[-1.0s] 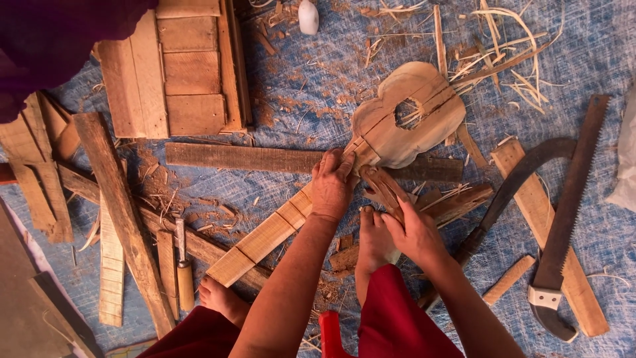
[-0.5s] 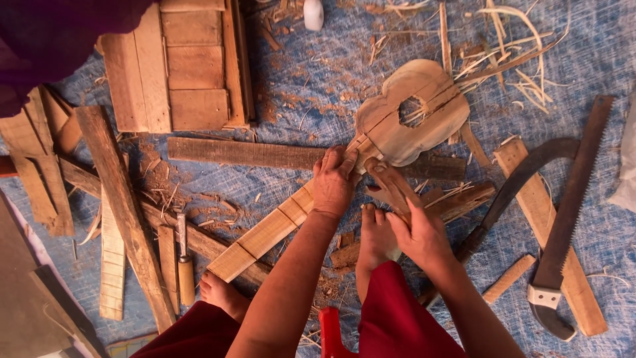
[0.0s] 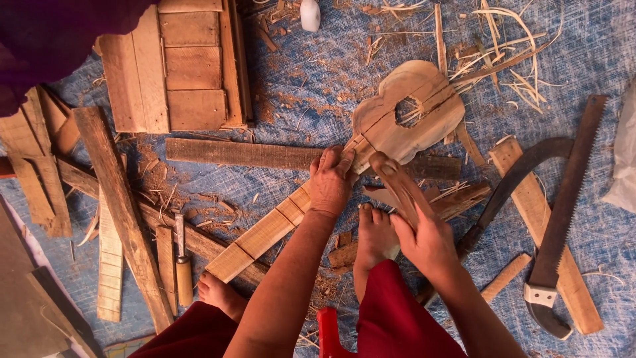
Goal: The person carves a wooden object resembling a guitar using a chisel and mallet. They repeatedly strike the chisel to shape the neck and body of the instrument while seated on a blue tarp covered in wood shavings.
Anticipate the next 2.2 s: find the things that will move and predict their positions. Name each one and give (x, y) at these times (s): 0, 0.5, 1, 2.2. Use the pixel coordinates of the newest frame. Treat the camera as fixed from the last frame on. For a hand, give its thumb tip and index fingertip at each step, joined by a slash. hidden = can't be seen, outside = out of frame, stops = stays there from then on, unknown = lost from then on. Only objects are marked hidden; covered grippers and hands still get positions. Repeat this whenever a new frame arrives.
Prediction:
claw hammer: (401, 191) (419, 194) (425, 193) (381, 222)
right hand: (386, 212)/(400, 182) (397, 208)/(403, 173) (400, 210)/(426, 169) (386, 243)/(392, 215)

